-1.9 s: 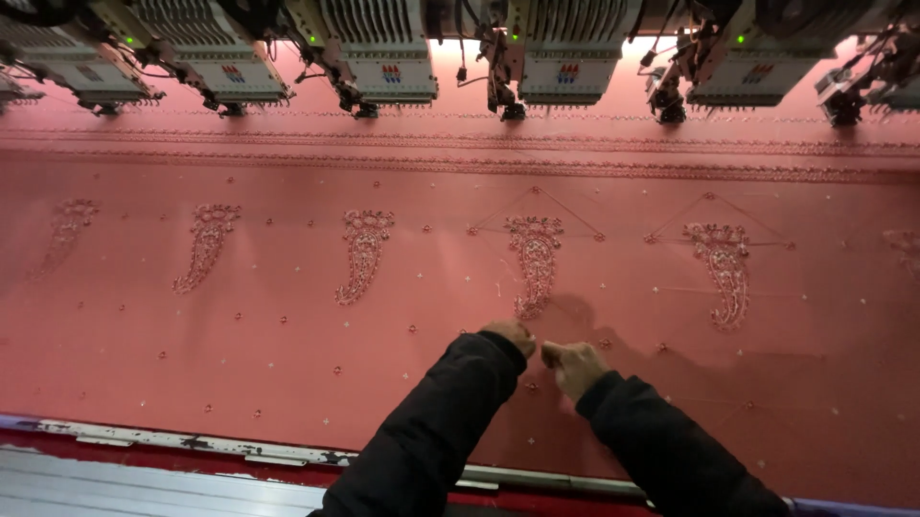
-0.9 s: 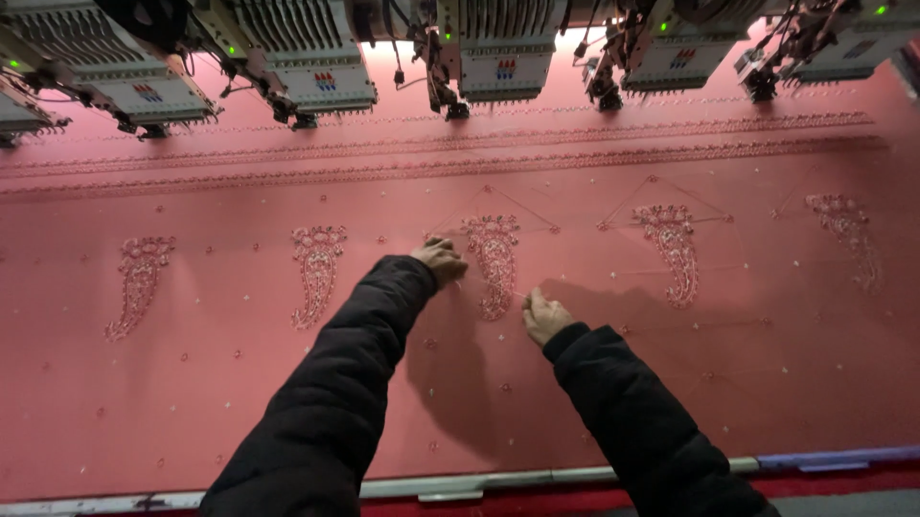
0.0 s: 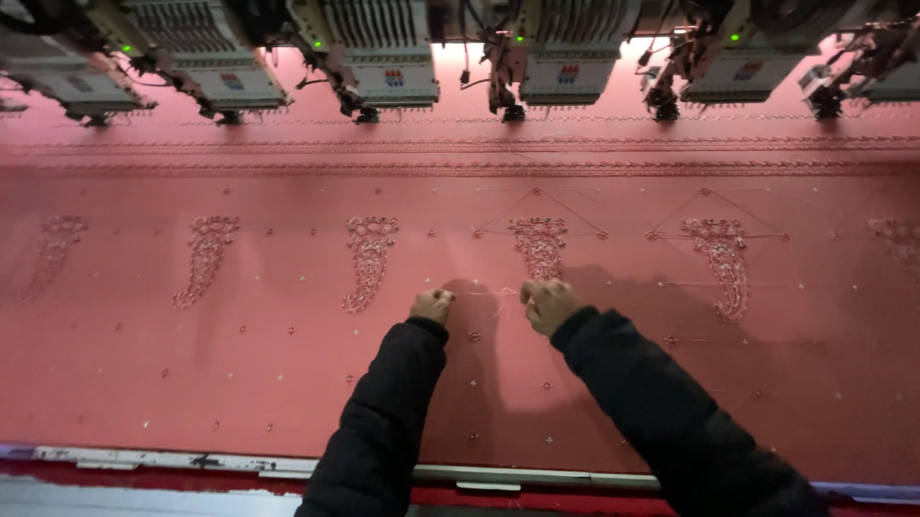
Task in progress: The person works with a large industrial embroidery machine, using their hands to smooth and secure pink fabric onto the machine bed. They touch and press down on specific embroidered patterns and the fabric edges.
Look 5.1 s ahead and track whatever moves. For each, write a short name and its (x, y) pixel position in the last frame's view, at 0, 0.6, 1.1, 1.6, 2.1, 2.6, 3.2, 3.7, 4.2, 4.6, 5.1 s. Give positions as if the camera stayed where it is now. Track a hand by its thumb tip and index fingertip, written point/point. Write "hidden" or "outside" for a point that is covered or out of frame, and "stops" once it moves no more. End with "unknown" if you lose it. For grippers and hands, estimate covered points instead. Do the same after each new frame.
loose pink thread: (486, 293) (480, 293) (474, 294) (494, 322) hidden hidden hidden hidden hidden hidden hidden
left hand: (454, 292)/(454, 294) (478, 309)/(471, 308) (479, 310)/(479, 316) (498, 354)/(504, 346) (458, 319)/(463, 289) (425, 322)/(432, 295) (517, 339)/(505, 305) (571, 385)/(575, 359) (525, 316)/(519, 303) (516, 291)/(504, 275) (495, 313)/(505, 301)
right hand: (532, 303)/(527, 300) (494, 288)/(495, 294) (471, 279)/(471, 284) (495, 308)/(494, 308) (468, 344)/(465, 311) (451, 365)/(453, 314) (535, 358)/(525, 320) (590, 338)/(571, 332) (620, 353)/(622, 341) (586, 335)/(585, 323) (574, 312)/(574, 304)

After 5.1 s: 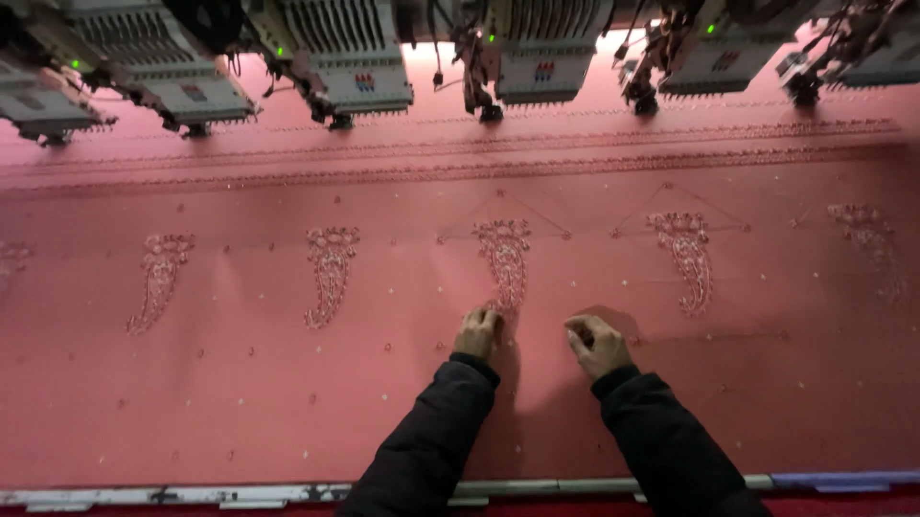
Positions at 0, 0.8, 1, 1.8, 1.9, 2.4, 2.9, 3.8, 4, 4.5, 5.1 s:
left hand: (488, 328)/(499, 316) (493, 237)/(492, 235) (495, 254)/(493, 246) (501, 308)/(505, 304) (488, 299)/(495, 296) (494, 224)/(498, 222) (507, 226)/(510, 222) (514, 292)/(515, 288) (524, 281)/(533, 274) (530, 258)/(542, 256) (543, 254)/(548, 257)
right hand: (569, 327)/(569, 319) (523, 255)/(527, 244) (520, 249)/(521, 239) (529, 297)/(521, 302) (530, 299)/(521, 301) (524, 237)/(540, 228) (520, 227)/(526, 223) (524, 284)/(516, 293) (570, 296)/(554, 295) (530, 264)/(534, 273) (546, 260)/(546, 266)

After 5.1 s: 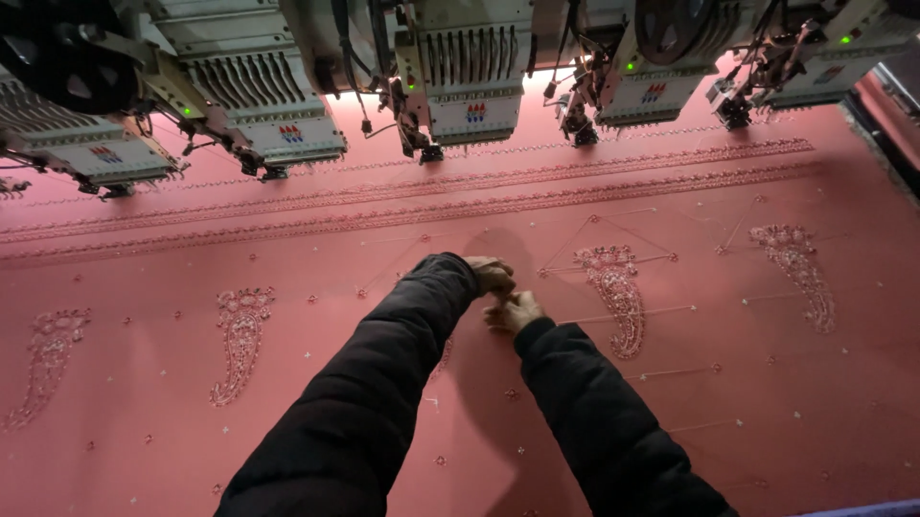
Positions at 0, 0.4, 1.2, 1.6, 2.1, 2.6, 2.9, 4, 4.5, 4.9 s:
left hand: (502, 290)/(507, 293) (488, 292)/(498, 296) (361, 271)/(372, 272) (409, 256)/(412, 258) (421, 257)/(417, 262) (416, 257)/(404, 239) (408, 265)/(410, 256) (385, 260)/(386, 268) (397, 257)/(397, 261) (406, 266)/(406, 273)
right hand: (503, 297)/(504, 303) (497, 304)/(487, 311) (446, 303)/(440, 303) (427, 256)/(424, 260) (424, 249)/(426, 252) (431, 229)/(424, 236) (434, 227)/(426, 226) (429, 252)/(419, 257) (389, 236)/(388, 240) (395, 247)/(389, 248)

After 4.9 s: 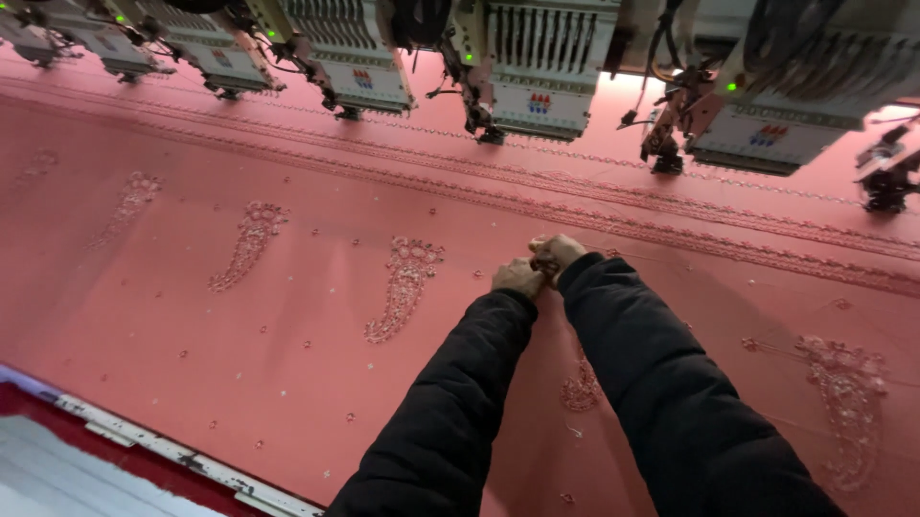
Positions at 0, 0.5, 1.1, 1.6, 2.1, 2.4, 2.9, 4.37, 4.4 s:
left hand: (541, 269)/(535, 275) (573, 294)/(572, 303) (548, 261)/(540, 239) (547, 243)/(548, 238) (537, 266)/(540, 271) (570, 267)/(557, 258) (550, 251)/(546, 255) (565, 252)/(564, 248) (566, 252)/(566, 246)
right hand: (537, 247)/(531, 245) (600, 282)/(593, 279) (585, 267)/(608, 259) (591, 252)/(590, 247) (605, 295)/(594, 299) (629, 302)/(614, 297) (614, 273)/(603, 268) (566, 229)/(562, 231) (567, 229)/(564, 232)

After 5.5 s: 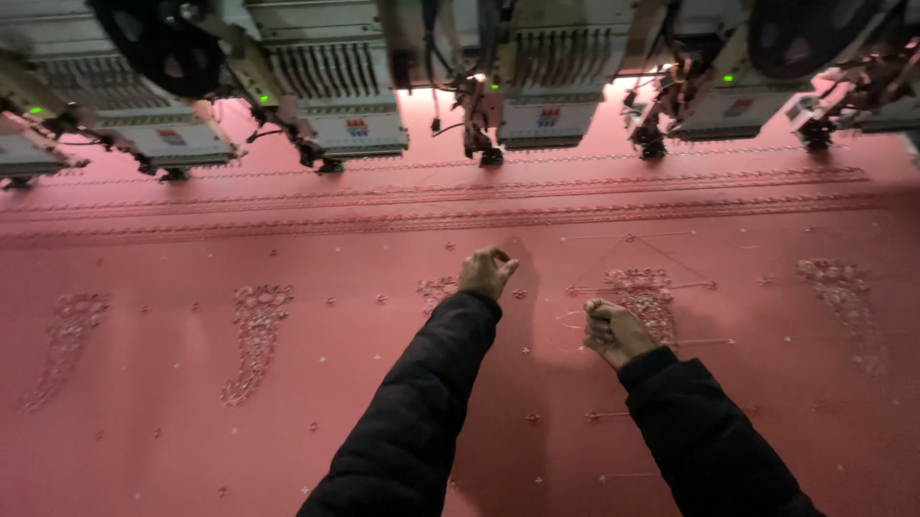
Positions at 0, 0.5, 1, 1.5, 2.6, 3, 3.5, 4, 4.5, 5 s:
left hand: (514, 258)/(506, 257) (532, 251)/(520, 242) (536, 245)/(527, 251) (526, 274)/(519, 275) (508, 401)/(511, 379) (535, 483)/(501, 431) (532, 479)/(520, 433) (547, 479)/(543, 445) (510, 448)/(522, 450) (497, 499)/(488, 473)
right hand: (590, 311)/(584, 307) (581, 273)/(567, 267) (534, 227)/(522, 228) (545, 288)/(533, 283) (567, 412)/(508, 410) (537, 455)/(541, 417) (521, 467)/(532, 423) (541, 455)/(550, 418) (523, 483)/(517, 443) outside

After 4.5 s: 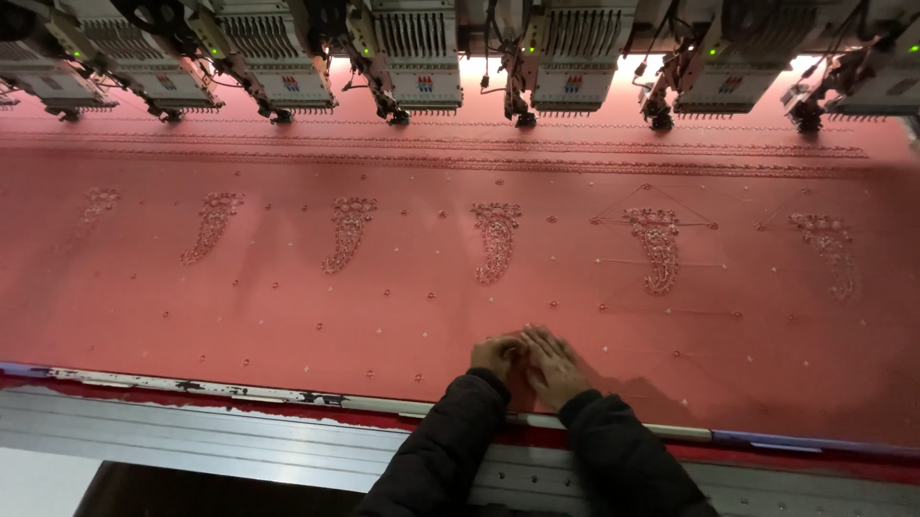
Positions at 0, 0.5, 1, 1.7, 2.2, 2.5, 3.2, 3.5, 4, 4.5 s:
loose pink thread: hidden hidden hidden hidden hidden hidden (483, 275) (507, 282) (497, 266) (504, 267)
left hand: (516, 346)/(526, 347) (501, 367)/(496, 350) (458, 420)/(453, 410) (418, 512)/(429, 501) (438, 460)/(442, 447) (463, 382)/(465, 376) (486, 270)/(487, 276) (510, 278)/(505, 280) (493, 270)/(491, 263) (502, 265)/(506, 263)
right hand: (524, 362)/(521, 333) (511, 375)/(503, 373) (481, 448)/(469, 445) outside/(431, 516) (471, 480)/(457, 459) (503, 400)/(492, 380) (535, 322)/(530, 311) (529, 293)/(525, 284) (514, 256)/(502, 255) (511, 259)/(509, 263)

